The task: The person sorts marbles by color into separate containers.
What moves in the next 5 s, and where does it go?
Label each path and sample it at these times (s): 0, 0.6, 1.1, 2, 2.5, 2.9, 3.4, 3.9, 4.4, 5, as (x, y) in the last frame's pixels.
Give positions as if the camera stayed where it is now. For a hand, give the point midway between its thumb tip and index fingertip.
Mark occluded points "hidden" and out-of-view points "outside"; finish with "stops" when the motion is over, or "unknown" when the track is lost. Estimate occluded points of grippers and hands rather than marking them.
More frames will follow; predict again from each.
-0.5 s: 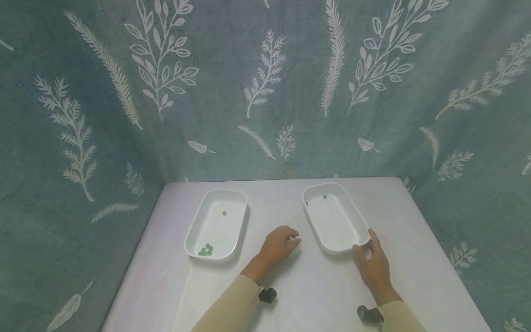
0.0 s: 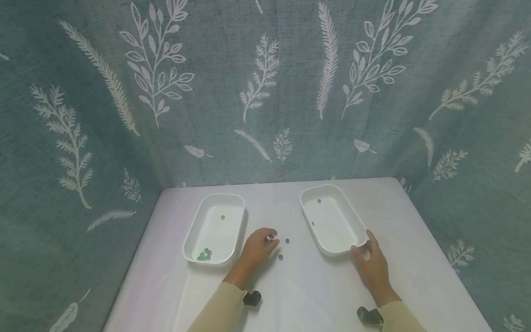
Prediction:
blue glass marble: (266, 241) (266, 241) (264, 241) (263, 239) (267, 233) (272, 230) (281, 227) (293, 226) (302, 227) (310, 232)
left hand: (271, 235) (263, 237) (260, 238) (261, 237) (267, 231) (271, 229) (281, 226) (294, 225) (303, 228) (311, 232)

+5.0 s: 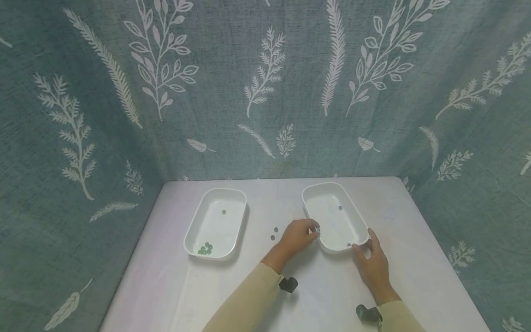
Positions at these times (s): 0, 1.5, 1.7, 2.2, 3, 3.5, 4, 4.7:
blue glass marble: (314, 230) (355, 233) stops
left hand: (313, 229) (300, 231) (292, 230) (275, 231) (268, 234) (269, 234) (268, 234) (278, 231)

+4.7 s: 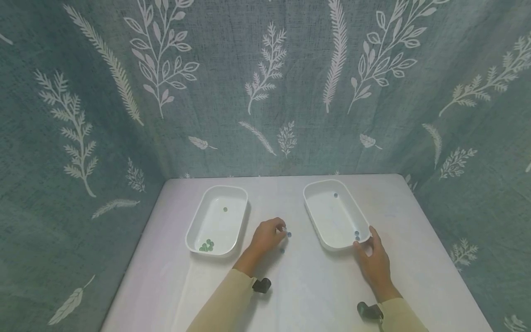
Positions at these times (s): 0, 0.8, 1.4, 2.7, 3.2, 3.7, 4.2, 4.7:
blue glass marble: (280, 228) (293, 225) (308, 229) (317, 227) (317, 226) (317, 226) (352, 234) (352, 234)
left hand: (279, 229) (292, 226) (305, 230) (314, 227) (314, 227) (314, 227) (312, 227) (290, 227)

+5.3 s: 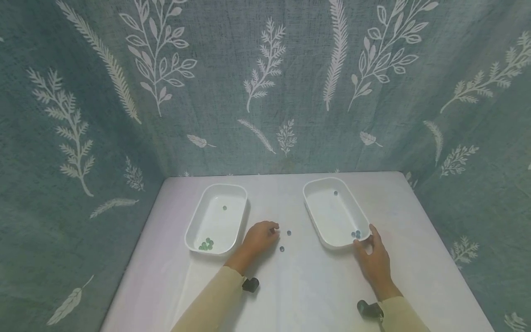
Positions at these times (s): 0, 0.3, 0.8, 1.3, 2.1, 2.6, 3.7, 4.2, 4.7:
blue glass marble: (289, 232) (289, 232) (289, 232) (287, 231) (285, 230) (294, 218) (311, 211) stops
left hand: (272, 229) (273, 230) (278, 231) (285, 232) (284, 231) (292, 219) (307, 209) stops

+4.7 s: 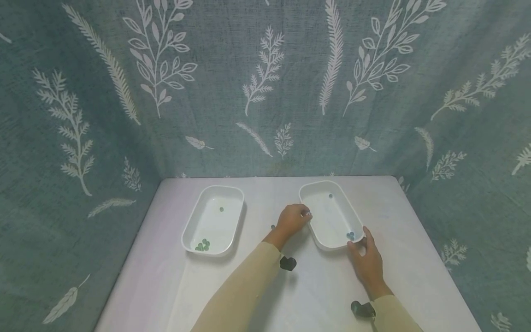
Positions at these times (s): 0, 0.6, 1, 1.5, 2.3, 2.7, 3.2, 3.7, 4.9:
blue glass marble: (306, 214) (306, 215) (350, 228) stops
blue glass marble: (277, 249) (277, 249) (277, 249) (277, 249) (275, 248) (273, 246) (273, 246) (283, 244) (314, 233)
left hand: (303, 213) (302, 213) (302, 213) (286, 221) (275, 246) (270, 248) (270, 246) (279, 243) (309, 234)

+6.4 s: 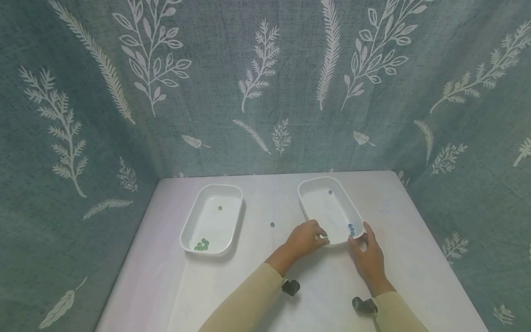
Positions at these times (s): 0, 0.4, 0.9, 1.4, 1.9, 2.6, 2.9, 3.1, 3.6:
blue glass marble: (322, 236) (321, 236) (334, 232) stops
left hand: (320, 238) (320, 238) (320, 239) (310, 234) (280, 225) (272, 223) stops

